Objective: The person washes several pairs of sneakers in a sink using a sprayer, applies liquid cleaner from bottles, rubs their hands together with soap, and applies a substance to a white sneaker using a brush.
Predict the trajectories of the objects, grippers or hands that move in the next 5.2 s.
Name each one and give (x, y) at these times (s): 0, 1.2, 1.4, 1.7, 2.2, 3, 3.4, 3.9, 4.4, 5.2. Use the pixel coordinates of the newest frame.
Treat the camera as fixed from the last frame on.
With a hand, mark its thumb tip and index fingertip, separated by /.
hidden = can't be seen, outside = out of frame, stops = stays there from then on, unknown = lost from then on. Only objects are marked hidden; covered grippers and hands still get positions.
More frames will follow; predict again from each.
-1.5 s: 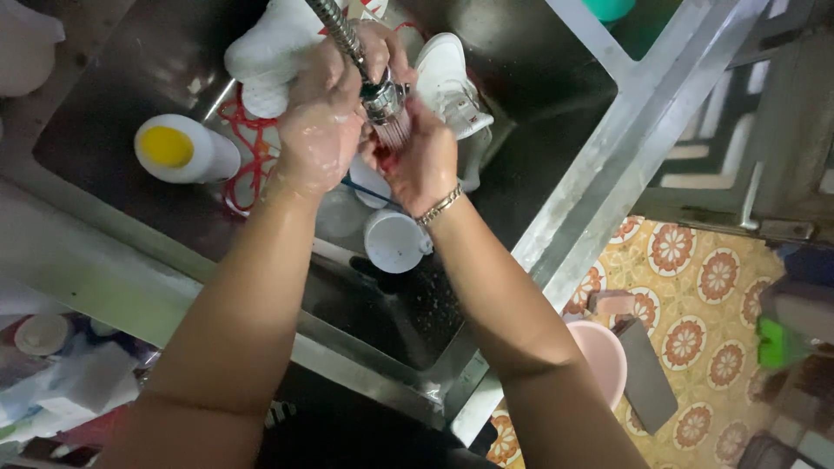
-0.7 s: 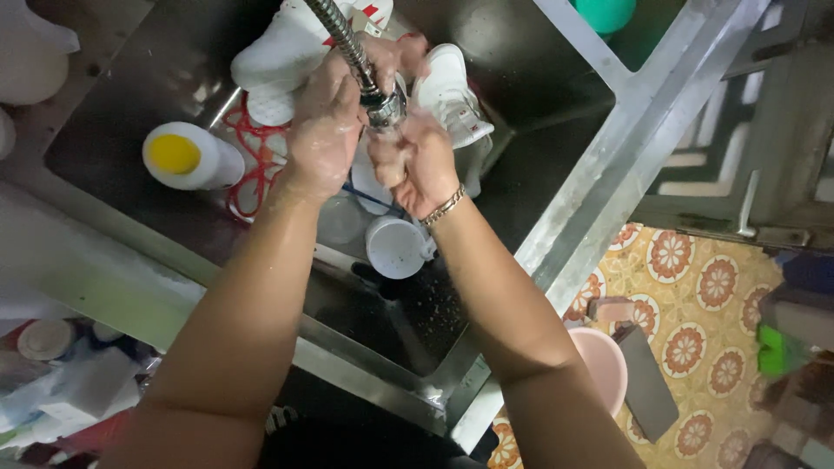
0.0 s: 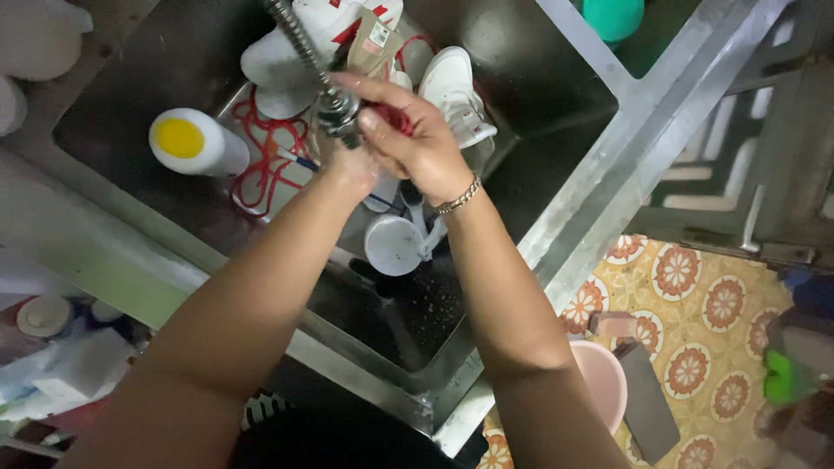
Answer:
chrome flexible faucet sprayer: (336, 112) (375, 103) (372, 104) (376, 103) (372, 100) (379, 104) (378, 109) (375, 110) (375, 107) (314, 74)
bunched red shoelace: (394, 120) (393, 166) (399, 156) (398, 161) (387, 165) (396, 161) (400, 159) (395, 168) (424, 146) (467, 114)
left hand: (346, 83)/(365, 75) (326, 56)/(379, 91) (321, 50)/(375, 93) (327, 60)/(377, 87) (328, 59)/(377, 84) (347, 85)/(405, 87) (346, 86)/(410, 93) (342, 86)/(409, 88) (337, 79)/(405, 86) (387, 99)/(349, 80)
right hand: (363, 120)/(344, 80) (407, 105)/(390, 116) (410, 105)/(392, 97) (421, 86)/(379, 110) (416, 85)/(386, 111) (424, 90)/(403, 127) (401, 112)/(378, 109) (398, 113)/(374, 99) (413, 102)/(395, 132) (491, 69)/(474, 93)

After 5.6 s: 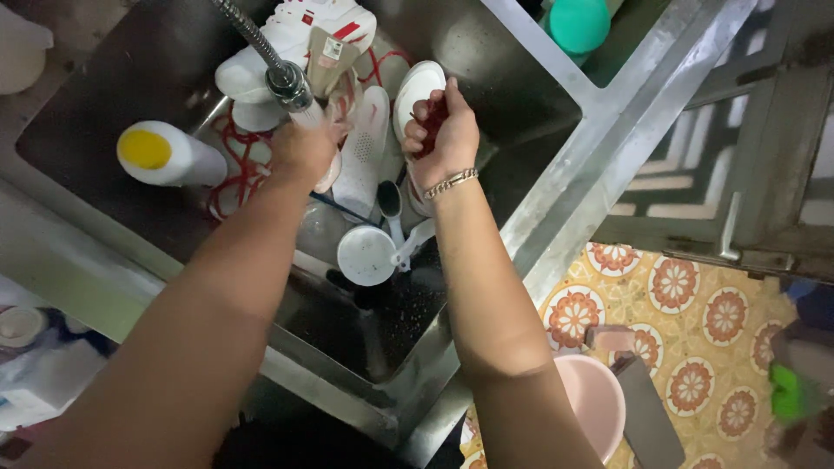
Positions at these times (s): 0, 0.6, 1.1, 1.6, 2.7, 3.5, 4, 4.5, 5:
bunched red shoelace: (434, 120) (431, 119) (434, 118) (437, 116) (435, 113) (439, 117) (445, 114) (445, 116) (455, 113)
beige and pink sneaker: (335, 89) (340, 93) (346, 91) (351, 93) (347, 93) (348, 88) (348, 89) (350, 89) (388, 138)
left hand: (346, 128)/(323, 131) (355, 155)/(336, 153) (349, 145)/(343, 138) (346, 154)/(343, 113) (366, 154)/(341, 135) (358, 171)/(341, 118) (357, 169)/(328, 169) (353, 153)/(332, 161) (384, 124)/(385, 119)
right hand: (453, 82)/(439, 102) (453, 77)/(438, 99) (454, 73)/(438, 95) (455, 71)/(442, 94) (456, 70)/(442, 93) (460, 70)/(445, 93) (466, 69)/(450, 91) (466, 69)/(451, 92) (468, 60)/(460, 83)

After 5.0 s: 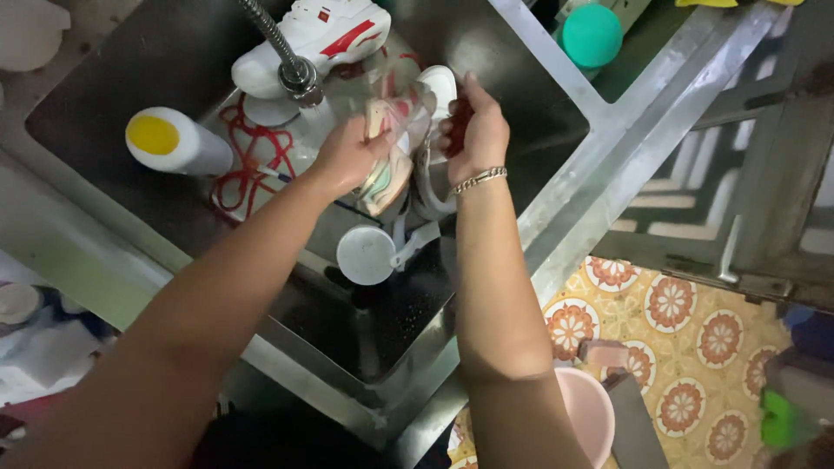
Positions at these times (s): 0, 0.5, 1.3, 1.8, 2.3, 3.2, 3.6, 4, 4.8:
bunched red shoelace: (459, 125) (461, 103) (471, 136) (477, 158) (465, 136) hidden hidden hidden (416, 153)
beige and pink sneaker: (392, 146) (413, 103) (444, 98) (419, 126) (376, 108) (407, 112) (406, 109) (414, 127) (408, 151)
left hand: (390, 132)/(390, 128) (343, 71)/(389, 73) (390, 164)/(416, 98) (391, 161)/(409, 97) (334, 156)/(339, 28) (371, 156)/(377, 43) (347, 151)/(383, 45) (355, 151)/(400, 91) (391, 168)/(383, 92)
right hand: (473, 76)/(464, 97) (419, 82)/(457, 106) (471, 106)/(461, 87) (505, 134)/(467, 140) (500, 110)/(487, 145) (389, 124)/(395, 69) (385, 127)/(391, 74) (422, 126)/(407, 101) (418, 174)/(436, 145)

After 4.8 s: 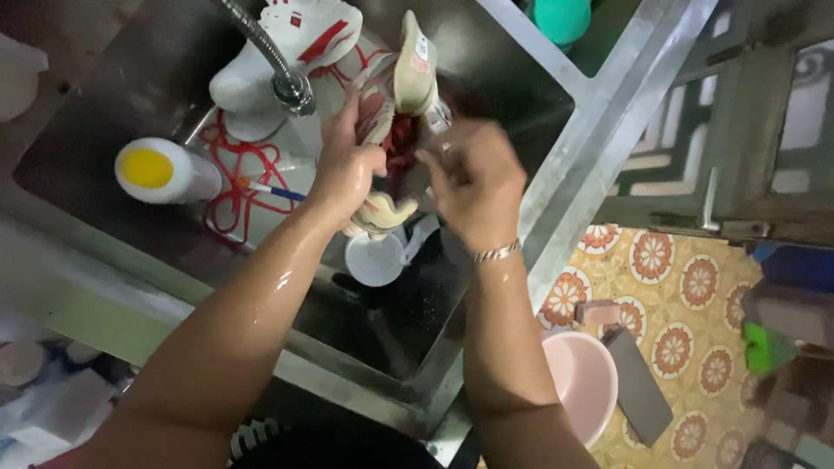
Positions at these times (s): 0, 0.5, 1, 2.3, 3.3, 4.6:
chrome flexible faucet sprayer: (292, 90) (292, 90) (292, 90) (292, 90) (368, 95) (365, 100)
beige and pink sneaker: (395, 141) (416, 133) (426, 136) (418, 149) (408, 169) (413, 154)
left hand: (381, 161)/(359, 81) (387, 179)/(387, 91) (387, 173)/(396, 78) (320, 106)/(269, 78) (332, 104)/(337, 68) (335, 112)/(336, 75)
right hand: (412, 167)/(427, 136) (404, 177)/(399, 150) (454, 127)/(524, 82) (428, 154)/(411, 144) (420, 183)/(397, 148) (416, 168)/(415, 135)

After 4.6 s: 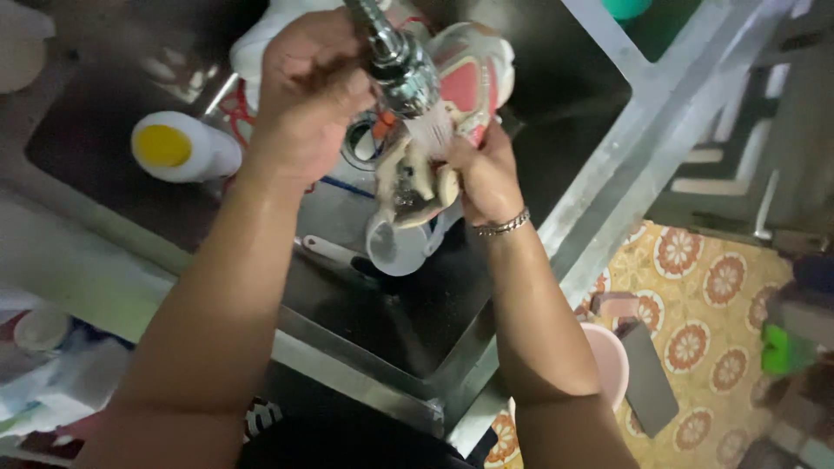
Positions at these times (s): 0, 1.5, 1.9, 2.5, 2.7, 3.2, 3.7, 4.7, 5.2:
chrome flexible faucet sprayer: (403, 73) (304, 22) (304, 22) (304, 22) (304, 22) (304, 22) (304, 22) hidden hidden
beige and pink sneaker: (440, 130) (604, 34) (592, 17) (340, 282) (307, 336) (318, 329) (255, 453) (321, 433) (315, 443)
small white squeeze bottle with nozzle: hidden hidden hidden hidden hidden hidden outside (414, 386) (402, 386)
left hand: (363, 83)/(367, 37) outside (86, 227)/(94, 182) (56, 439)/(20, 446) (107, 372)/(97, 377) (96, 401)/(90, 401) outside (336, 429)/(271, 396) (339, 437)/(244, 416)
right hand: (443, 148)/(445, 109) (571, 44)/(655, 38) (572, 33)/outside (361, 271)/(343, 258) (306, 335)/(296, 315) (325, 299)/(313, 283) outside/(320, 407) (439, 385)/(420, 392) (433, 384)/(404, 392)

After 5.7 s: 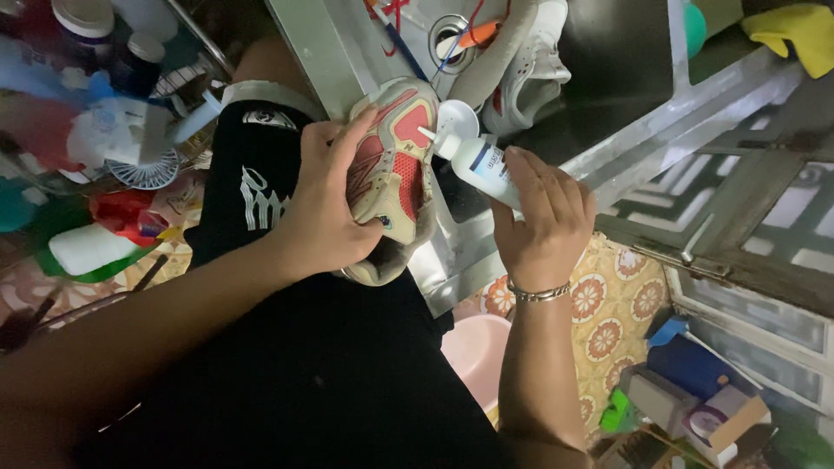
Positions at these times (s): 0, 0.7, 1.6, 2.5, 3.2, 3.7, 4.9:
beige and pink sneaker: (392, 179) (400, 182) (401, 181) (401, 188) (416, 179) (416, 179) (633, 202)
small white squeeze bottle with nozzle: (486, 168) (522, 194) (485, 171) (548, 204) (540, 249) (154, 63) hidden
left hand: (375, 211)/(368, 111) (424, 220)/(419, 137) (411, 194)/(391, 111) (419, 215)/(418, 147) (429, 257)/(447, 185) (262, 126)/(225, 70) outside
right hand: (502, 188)/(512, 151) (499, 216)/(538, 193) (493, 195)/(511, 158) (519, 219)/(546, 203) (493, 257)/(534, 222) (400, 225)/(439, 185) (654, 227)/(663, 207)

